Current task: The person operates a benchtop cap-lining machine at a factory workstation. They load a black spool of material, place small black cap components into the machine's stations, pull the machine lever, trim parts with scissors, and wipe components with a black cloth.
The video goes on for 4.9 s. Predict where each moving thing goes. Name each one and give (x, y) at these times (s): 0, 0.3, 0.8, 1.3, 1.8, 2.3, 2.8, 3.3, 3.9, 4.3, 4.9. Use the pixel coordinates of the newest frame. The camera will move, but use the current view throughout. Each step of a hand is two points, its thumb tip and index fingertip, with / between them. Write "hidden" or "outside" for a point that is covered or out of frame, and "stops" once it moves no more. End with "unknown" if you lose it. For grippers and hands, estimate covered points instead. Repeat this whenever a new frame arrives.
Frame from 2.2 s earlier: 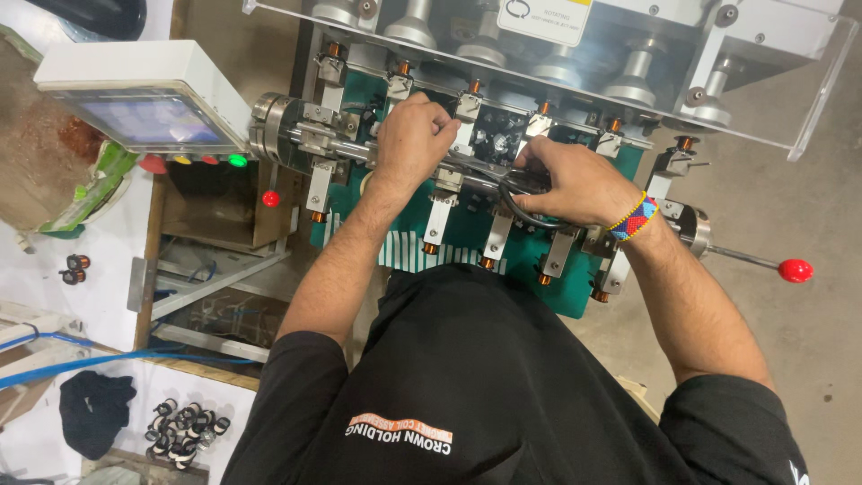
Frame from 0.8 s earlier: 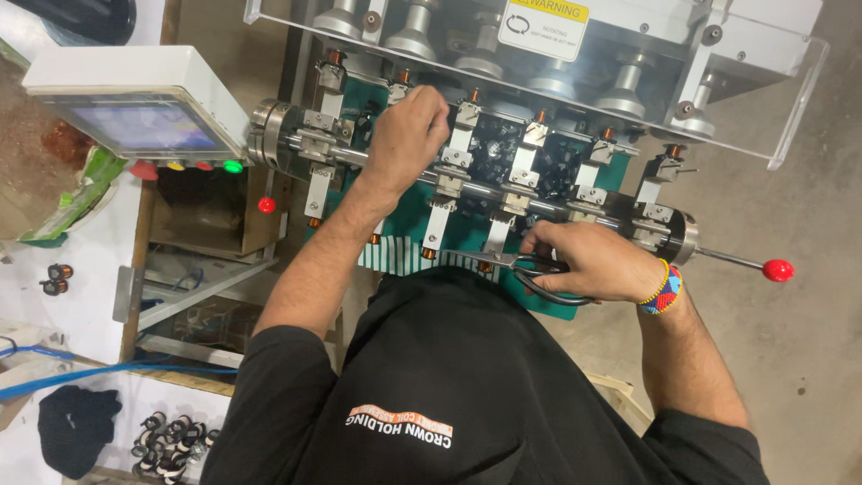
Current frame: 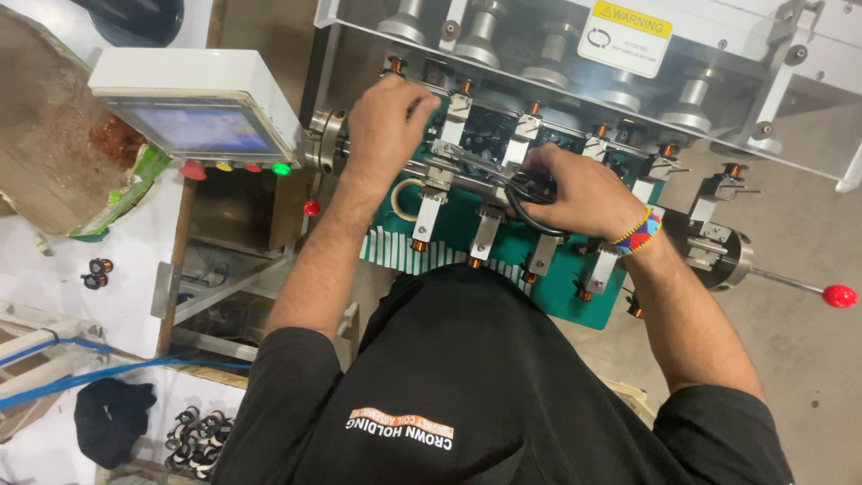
black-handled scissors: (509, 179) (490, 173) (493, 183) (508, 235) (417, 157) (420, 208) (501, 335) hidden hidden hidden hidden
copper coil on black bobbin: (636, 310) (636, 310) (636, 310) (636, 310) (636, 310) (636, 310) (636, 310) (636, 310) (636, 310) (636, 310) (593, 338)
left hand: (444, 105)/(433, 102) (449, 125)/(437, 126) (446, 123)/(436, 124) (470, 135)/(463, 135) (377, 105)/(365, 103) (363, 71)/(356, 67) (384, 108)/(377, 107) (462, 157)/(452, 157) (651, 319)/(659, 313) (610, 309)/(606, 312) (587, 357)/(597, 337)
right hand: (520, 209)/(532, 168) (494, 203)/(512, 165) (509, 205)/(514, 171) (526, 254)/(521, 215) (420, 187)/(441, 148) (433, 232)/(434, 194) (501, 335)/(501, 323) (587, 231)/(603, 222) (579, 349)/(578, 339) (628, 337)/(626, 321) (601, 323)/(590, 346)

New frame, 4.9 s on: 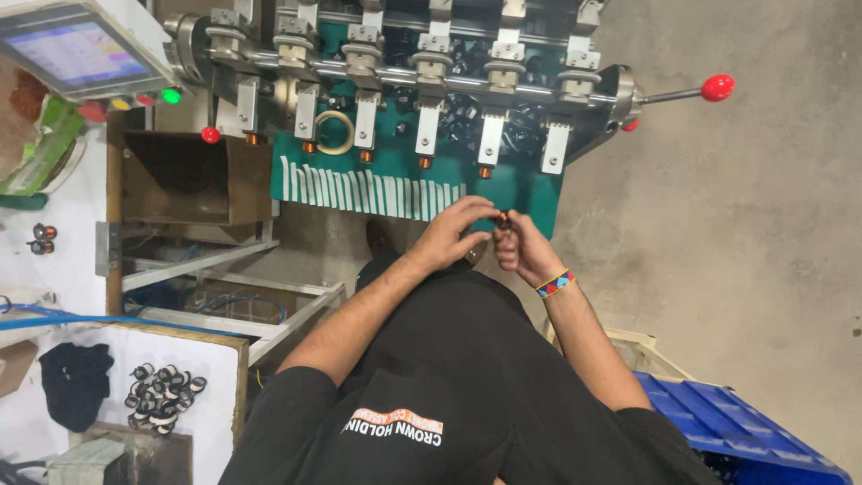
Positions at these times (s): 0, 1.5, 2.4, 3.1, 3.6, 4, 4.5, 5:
copper coil on black bobbin: (502, 221) (431, 190) (401, 190) (379, 204) (380, 191) (404, 211) (453, 226) (500, 209)
white tape strip: hidden hidden (442, 194) (387, 233) (386, 206) (400, 211) (459, 228) hidden
left hand: (488, 233)/(495, 210) (425, 198)/(430, 184) (402, 199)/(399, 180) (376, 216)/(385, 189) (373, 203)/(387, 185) (395, 209)/(415, 202) (449, 242)/(455, 180) (478, 212)/(473, 185)
right hand: (514, 208)/(506, 234) (453, 218)/(457, 215) (438, 219)/(439, 213) (392, 206)/(398, 189) (393, 224)/(392, 224) (417, 212)/(417, 204) (465, 220)/(465, 216) (495, 234)/(494, 224)

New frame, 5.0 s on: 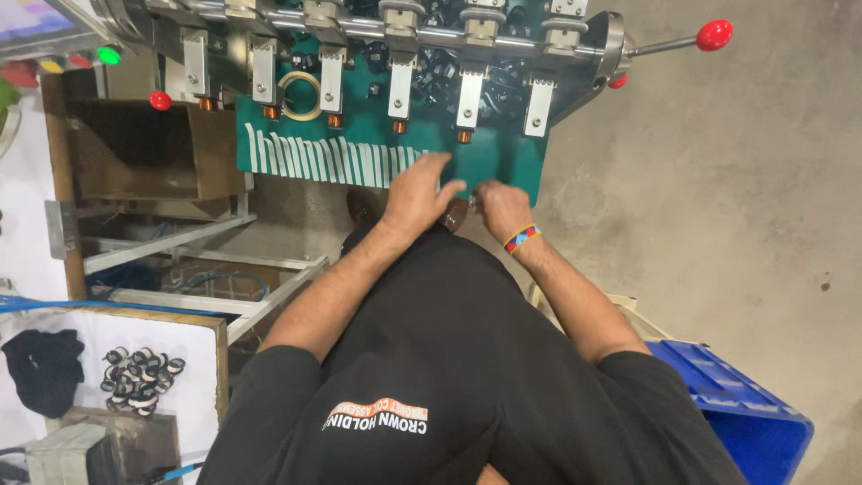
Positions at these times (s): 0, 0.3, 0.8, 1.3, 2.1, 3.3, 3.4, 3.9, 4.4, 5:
copper coil on black bobbin: (483, 178) (505, 168) stops
copper coil on black bobbin: (463, 136) (463, 136) (463, 136) (380, 188) (391, 163) (370, 173) (367, 169) (349, 160) (389, 195) (432, 193)
white tape strip: hidden hidden hidden hidden hidden (378, 198) (375, 195) (364, 179) (401, 205) (431, 192)
left hand: (458, 181)/(452, 152) (450, 135)/(459, 120) (471, 154)/(474, 160) (374, 204)/(387, 177) (389, 175)/(396, 153) (372, 188)/(370, 157) (367, 190)/(369, 157) (354, 179)/(358, 152) (371, 184)/(394, 179) (418, 197)/(435, 183)
right hand: (477, 204)/(476, 194) (497, 167)/(504, 155) (474, 140)/(462, 141) (409, 169)/(405, 206) (382, 196)/(380, 212) (375, 181)/(376, 167) (374, 175)/(377, 160) (368, 204)/(369, 210) (413, 175)/(410, 167) (447, 189)/(445, 183)

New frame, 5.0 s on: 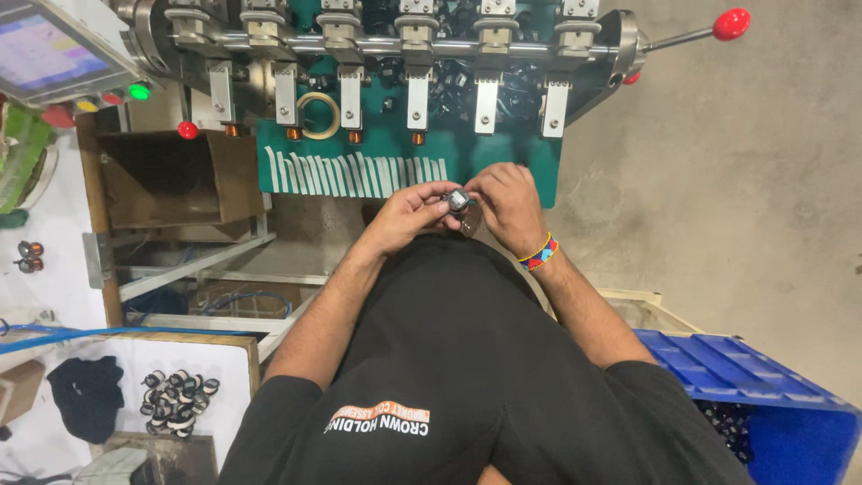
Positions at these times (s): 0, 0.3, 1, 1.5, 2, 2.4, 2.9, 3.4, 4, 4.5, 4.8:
copper coil on black bobbin: (458, 201) (451, 187) (493, 176) stops
copper coil on black bobbin: (418, 137) (418, 137) (418, 137) (418, 137) (432, 183) (442, 182) (397, 168) (369, 169) (395, 177) (392, 184) (384, 173)
white tape strip: hidden hidden hidden hidden hidden hidden hidden (453, 182) (453, 182) (439, 180) (417, 206)
left hand: (444, 205)/(459, 190) (441, 198)/(447, 162) (401, 144)/(427, 117) (402, 144)/(402, 156) (417, 192)/(416, 169) (436, 194)/(440, 165) (401, 188)/(402, 162) (369, 183)/(371, 161) (397, 192)/(391, 170) (398, 198)/(388, 176) (391, 196)/(386, 158)
right hand: (473, 195)/(471, 189) (471, 195)/(470, 175) (476, 178)/(491, 160) (428, 177)/(436, 155) (441, 170)/(442, 201) (459, 176)/(457, 213) (402, 191)/(404, 200) (425, 178)/(431, 165) (434, 162)/(434, 148) (427, 171)/(429, 167) (399, 185)/(402, 171)

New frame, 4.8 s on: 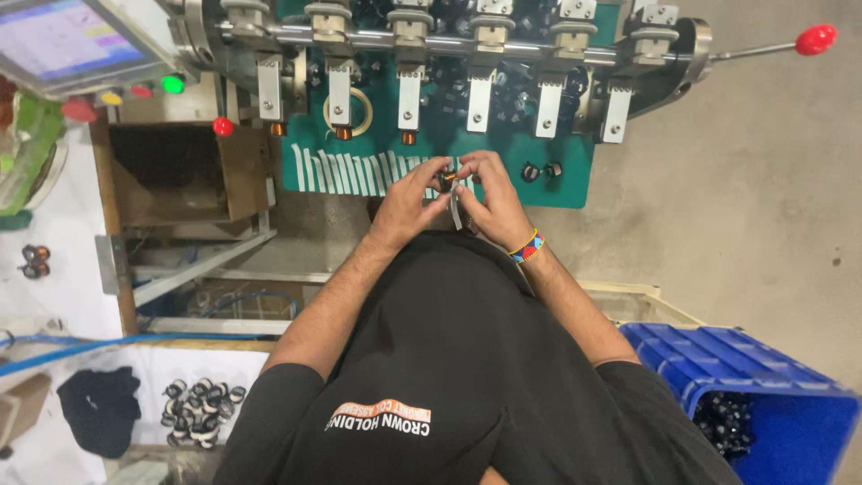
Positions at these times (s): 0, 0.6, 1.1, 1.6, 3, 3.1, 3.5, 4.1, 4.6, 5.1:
copper coil on black bobbin: (447, 178) (433, 179) (452, 191) (489, 200) (510, 167) stops
copper coil on black bobbin: (408, 136) (408, 136) (408, 136) (408, 136) (413, 139) (413, 141) (413, 191) (488, 203) (490, 176) (424, 184)
white tape strip: (455, 207) (448, 193) (447, 194) (491, 199) hidden hidden hidden hidden hidden hidden
left hand: (448, 200)/(447, 161) (431, 190)/(435, 163) (439, 189)/(457, 183) (500, 220)/(506, 159) (422, 170)/(427, 172) (410, 179)/(411, 175) (407, 206)/(421, 179) (475, 211)/(485, 189) (480, 189)/(477, 168) (425, 198)/(418, 175)
right hand: (459, 189)/(462, 175) (452, 218)/(448, 219) (475, 197)/(470, 187) (514, 196)/(511, 189) (419, 139)/(408, 144) (423, 140)/(411, 155) (434, 178)/(429, 209) (498, 198)/(495, 204) (488, 206)/(480, 215) (463, 158)/(465, 151)

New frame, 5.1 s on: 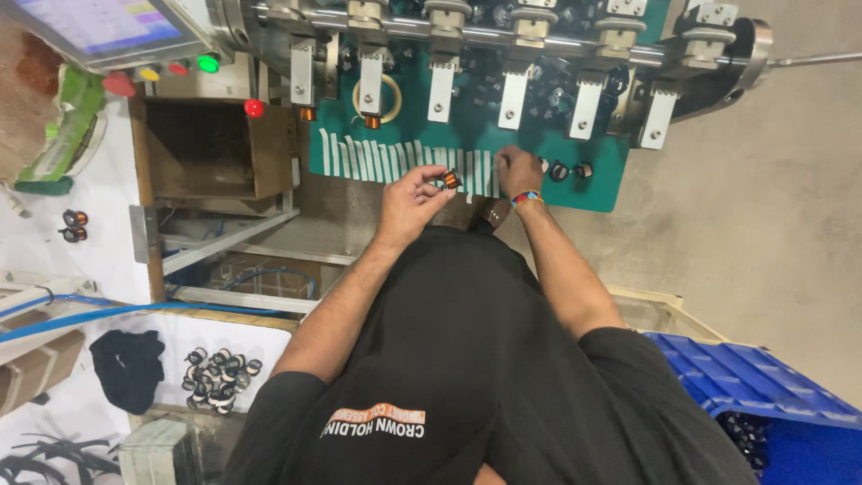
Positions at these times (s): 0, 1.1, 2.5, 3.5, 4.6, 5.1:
copper coil on black bobbin: (448, 179) (493, 195) (552, 149) stops
copper coil on black bobbin: (372, 121) (372, 121) (372, 121) (438, 178) (448, 172) (421, 163)
white tape strip: (496, 175) (488, 196) hidden hidden hidden hidden
white tape strip: hidden hidden (486, 171) (486, 171) (486, 171) (434, 198)
left hand: (449, 193)/(443, 169) (476, 194)/(495, 188) (350, 110)/(350, 109) (437, 188)/(446, 159) (449, 185)/(442, 162) (427, 184)/(434, 144)
right hand: (491, 154)/(493, 147) (508, 194)/(512, 188) (478, 173)/(486, 165) (466, 173)/(457, 207) (484, 146)/(486, 136) (439, 177)/(443, 159)

